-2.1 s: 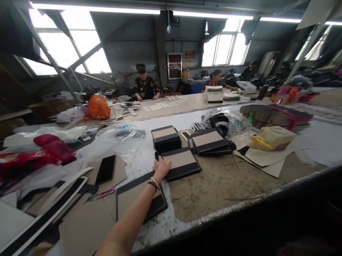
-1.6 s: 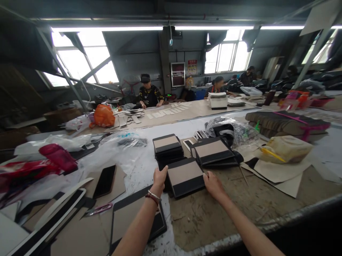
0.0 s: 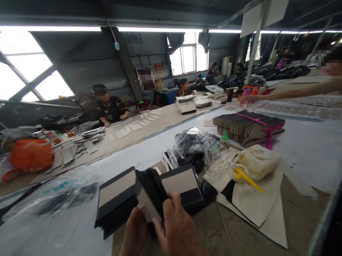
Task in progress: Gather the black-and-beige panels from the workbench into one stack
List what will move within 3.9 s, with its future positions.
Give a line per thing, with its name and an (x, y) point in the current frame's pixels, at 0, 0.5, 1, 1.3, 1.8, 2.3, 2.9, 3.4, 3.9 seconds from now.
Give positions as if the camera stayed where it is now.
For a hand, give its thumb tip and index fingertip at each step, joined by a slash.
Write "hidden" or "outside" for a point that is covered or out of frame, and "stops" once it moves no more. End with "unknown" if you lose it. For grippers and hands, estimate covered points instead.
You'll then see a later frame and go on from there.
stack of black-and-beige panels: (151, 197) (160, 231) (170, 187) (164, 187) (163, 189) (175, 228) outside outside (147, 255)
left hand: (144, 205)/(148, 204) (144, 230)/(143, 223) (163, 186)/(159, 186) (159, 188)/(152, 189) (156, 190)/(150, 192) (160, 247)/(149, 228) outside/(154, 239) outside outside
right hand: (159, 211)/(160, 201) (188, 235)/(185, 217) (179, 184)/(188, 173) (174, 186)/(183, 174) (169, 185)/(176, 173) (191, 234)/(198, 202) (199, 236)/(200, 199) (146, 247)/(146, 244) (144, 237)/(140, 241)

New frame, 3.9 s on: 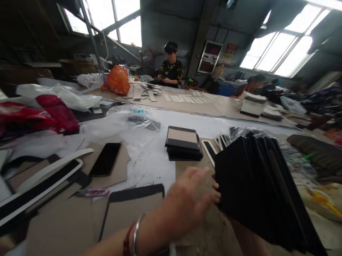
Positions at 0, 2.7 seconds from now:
black-and-beige panel: (133, 212) (172, 206)
left hand: (212, 191)/(210, 168) (151, 221)/(156, 202)

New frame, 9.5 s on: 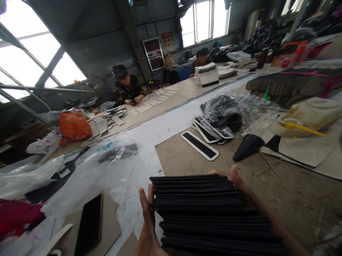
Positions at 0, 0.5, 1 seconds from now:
stack of black-and-beige panels: (206, 217) (207, 218) (198, 218)
left hand: outside/(141, 192) (171, 213)/(162, 183) (160, 216)/(154, 190)

